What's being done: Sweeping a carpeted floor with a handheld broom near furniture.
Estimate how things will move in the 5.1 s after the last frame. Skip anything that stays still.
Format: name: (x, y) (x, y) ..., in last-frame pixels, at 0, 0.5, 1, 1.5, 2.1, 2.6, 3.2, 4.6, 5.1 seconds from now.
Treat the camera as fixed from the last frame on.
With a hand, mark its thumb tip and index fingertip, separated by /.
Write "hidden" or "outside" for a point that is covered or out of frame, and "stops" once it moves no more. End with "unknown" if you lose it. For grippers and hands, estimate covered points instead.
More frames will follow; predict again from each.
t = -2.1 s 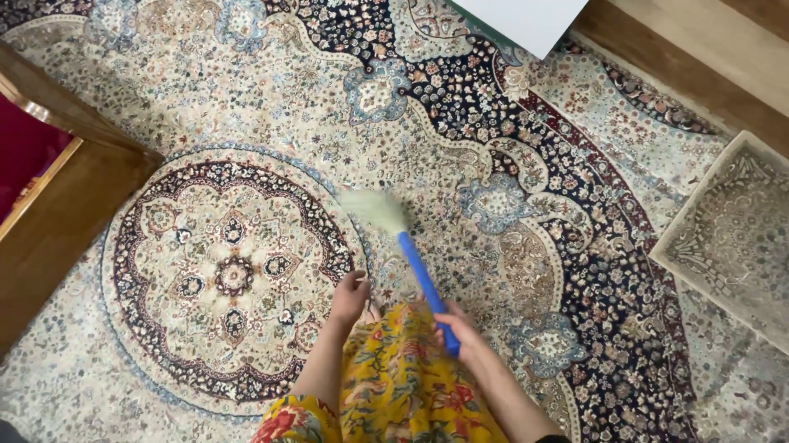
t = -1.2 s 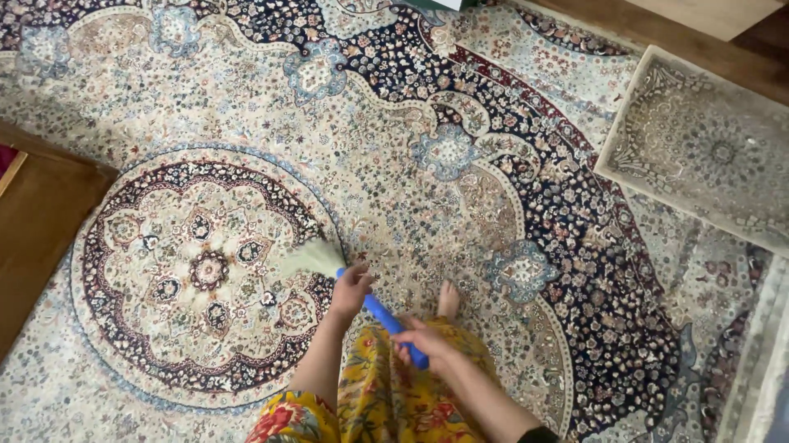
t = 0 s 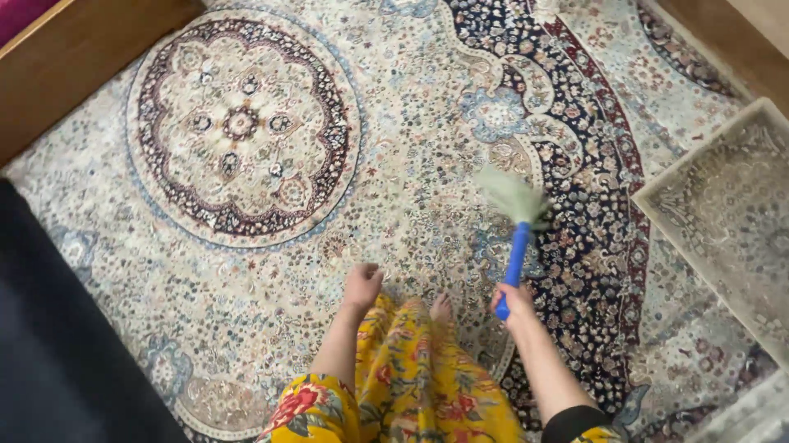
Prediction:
grass broom with blue handle: (520, 240) (371, 275) (493, 274) (384, 377) (571, 360) outside (528, 390) outside outside
left hand: (382, 270)/(374, 266) (367, 276)/(364, 269) (334, 337)/(330, 327) (390, 366)/(384, 354) (405, 418)/(400, 404) (420, 420)/(413, 406) (445, 419)/(441, 404) outside outside
right hand: (488, 283)/(493, 283) (401, 353)/(403, 329) (473, 322)/(477, 326) outside/(433, 423) (533, 439)/(547, 425) outside outside outside outside

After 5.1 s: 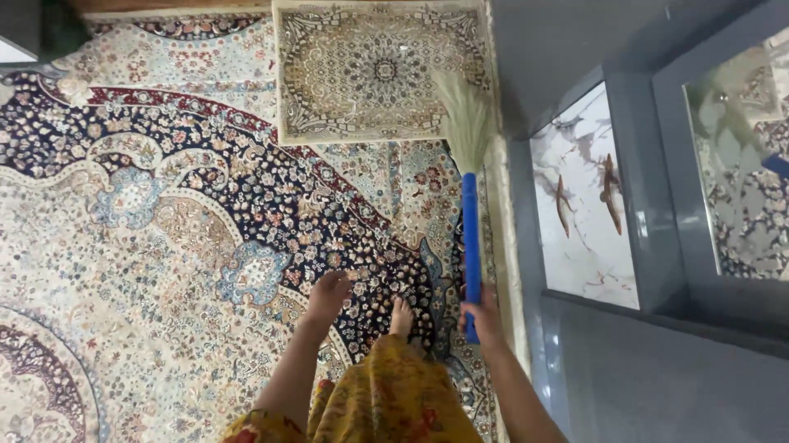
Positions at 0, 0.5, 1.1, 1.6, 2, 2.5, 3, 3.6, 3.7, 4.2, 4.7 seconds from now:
grass broom with blue handle: (470, 203) (441, 261) (507, 314) (481, 218) (502, 242) (476, 211) (405, 175) (365, 240) (381, 196) (396, 129) (367, 169)
left hand: (347, 281)/(347, 275) (367, 295)/(367, 290) (394, 238)/(397, 235) (374, 213)/(378, 211) (366, 205)/(369, 207) (385, 210)/(385, 206) (344, 184)/(346, 183) (331, 149)/(329, 145) (328, 140)/(325, 137) (352, 120)/(350, 118) (314, 142)/(313, 139)
right hand: (463, 303)/(468, 290) (443, 307)/(447, 308) (477, 331)/(485, 334) (466, 297)/(482, 278) (501, 290)/(507, 288) (486, 300)/(496, 270) (457, 246)/(447, 234) (416, 240)/(409, 241) (428, 205)/(422, 208) (437, 201)/(436, 199) (395, 200)/(389, 172)

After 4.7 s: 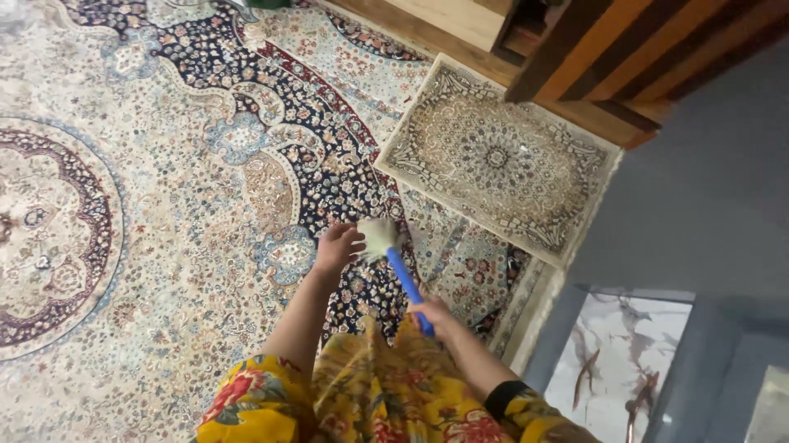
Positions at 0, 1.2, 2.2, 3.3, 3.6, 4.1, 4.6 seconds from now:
grass broom with blue handle: (398, 266) (396, 182) (336, 162) (295, 154) (379, 153) (299, 98) (343, 112)
left hand: (354, 232)/(358, 226) (334, 176)/(336, 171) (322, 166)/(325, 161) (342, 130)/(346, 129) (321, 115)/(325, 114) (294, 104)/(299, 106) (259, 87)/(265, 93)
right hand: (407, 308)/(417, 280) (371, 260)/(373, 264) (318, 249)/(325, 244) (317, 212)/(337, 197) (360, 201)/(365, 203) (268, 174)/(279, 171) (297, 139)/(298, 146)

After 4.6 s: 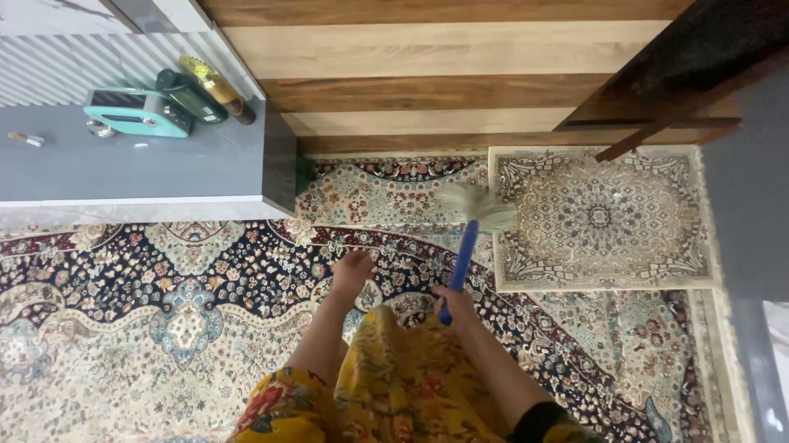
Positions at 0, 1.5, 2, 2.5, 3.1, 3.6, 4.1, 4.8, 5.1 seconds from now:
grass broom with blue handle: (469, 241) (400, 202) (389, 189) (445, 194) (418, 255) (445, 243) (439, 294) (346, 307) (390, 207)
left hand: (371, 258)/(373, 257) (347, 160)/(345, 175) (364, 180)/(367, 185) (354, 193)/(355, 198) (414, 193)/(414, 196) (424, 198)/(422, 204) (408, 225)/(412, 228) (383, 168)/(385, 173) (382, 161)/(387, 166)
right hand: (436, 289)/(440, 295) (384, 249)/(387, 255) (334, 278)/(353, 265) (417, 237)/(426, 240) (423, 313)/(432, 309) (391, 349)/(418, 335) (364, 339)/(394, 344) (314, 289)/(313, 291) (294, 236)/(326, 252)

